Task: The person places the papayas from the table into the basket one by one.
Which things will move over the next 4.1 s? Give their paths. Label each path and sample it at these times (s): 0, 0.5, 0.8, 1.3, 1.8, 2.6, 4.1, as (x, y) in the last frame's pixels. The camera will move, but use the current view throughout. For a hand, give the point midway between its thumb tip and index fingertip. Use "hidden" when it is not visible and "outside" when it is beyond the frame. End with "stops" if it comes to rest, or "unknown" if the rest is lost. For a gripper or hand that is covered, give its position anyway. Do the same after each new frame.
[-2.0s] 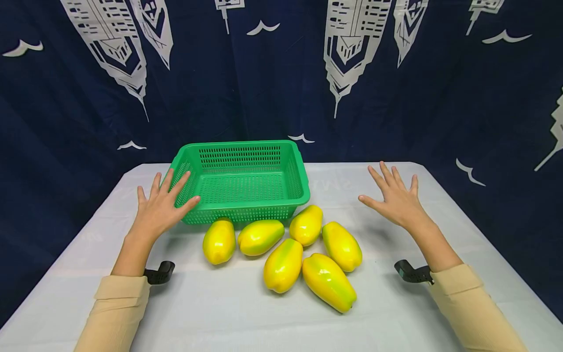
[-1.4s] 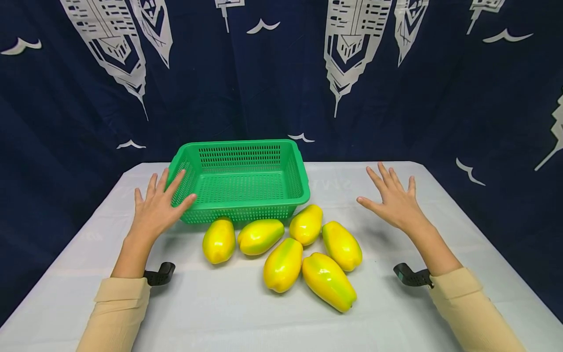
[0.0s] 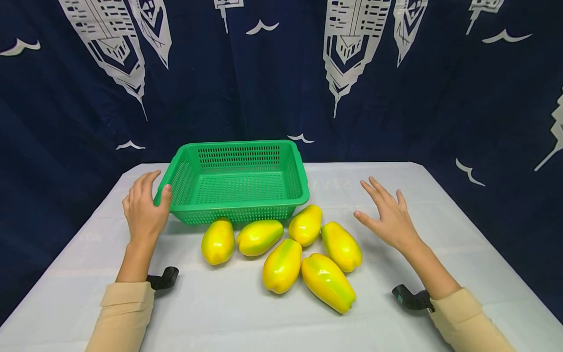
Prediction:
left hand: (170, 178) (162, 179) (166, 180) (172, 183) (171, 188) (174, 190) (171, 193)
right hand: (364, 197) (358, 206) (354, 211) (351, 217) (351, 222) (347, 231) (345, 242)

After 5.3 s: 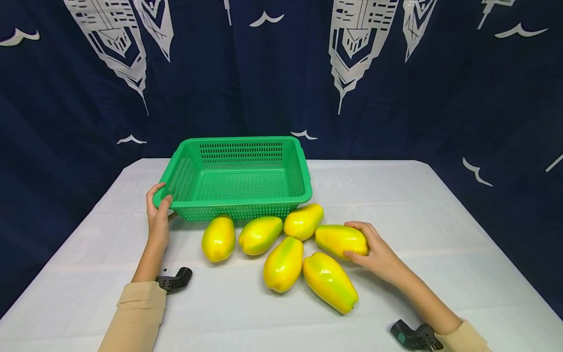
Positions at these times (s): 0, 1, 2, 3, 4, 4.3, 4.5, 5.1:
yellow papaya: (341, 242) (349, 234) (350, 227) (345, 212) (337, 195) (336, 189) (335, 185) (332, 182)
right hand: (350, 238) (360, 229) (362, 220) (360, 205) (351, 188) (352, 181) stops

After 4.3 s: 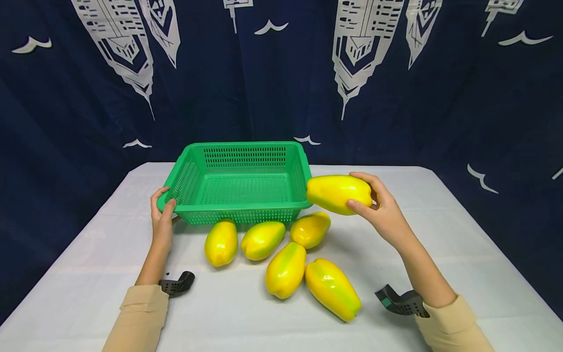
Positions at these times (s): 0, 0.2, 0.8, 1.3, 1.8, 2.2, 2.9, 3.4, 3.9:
yellow papaya: (339, 195) (337, 191) (334, 188) (329, 184) (323, 180) (317, 182) (303, 184) (297, 182) (290, 183)
yellow papaya with green streak: (333, 288) (333, 288) (333, 288) (333, 288) (333, 288) (328, 288) (315, 294) (309, 296) (306, 297)
right hand: (355, 187) (355, 185) (352, 184) (346, 180) (339, 179) (332, 182) (317, 184) (309, 181) (298, 184)

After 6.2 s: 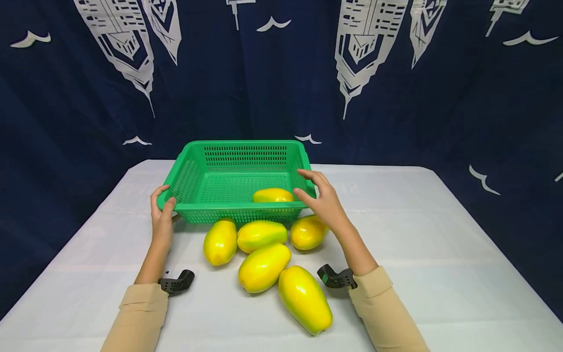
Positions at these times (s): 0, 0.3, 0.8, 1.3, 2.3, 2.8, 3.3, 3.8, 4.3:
right hand: (302, 180) (304, 178) (304, 185) (310, 192) (316, 218) (315, 241) (311, 261) (304, 273) (300, 285)

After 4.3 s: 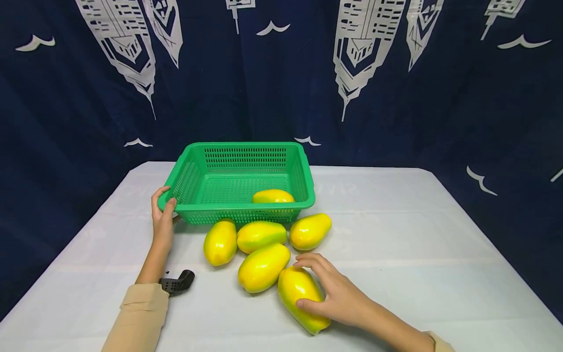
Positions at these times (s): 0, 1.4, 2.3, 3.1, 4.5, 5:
yellow papaya with green streak: (304, 298) (300, 301) (303, 298) (308, 293) (314, 280) (316, 276)
right hand: (300, 284) (295, 296) (299, 296) (305, 289) (313, 275) (315, 270)

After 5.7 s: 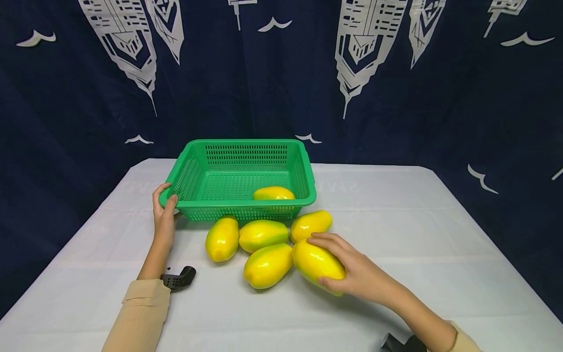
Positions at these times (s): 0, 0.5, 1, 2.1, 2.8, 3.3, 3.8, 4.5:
yellow papaya with green streak: (319, 266) (321, 261) (324, 254) (320, 228) (319, 208) (317, 200) (314, 193) (307, 184)
right hand: (319, 261) (321, 255) (324, 249) (323, 223) (324, 201) (322, 192) (318, 183) (311, 175)

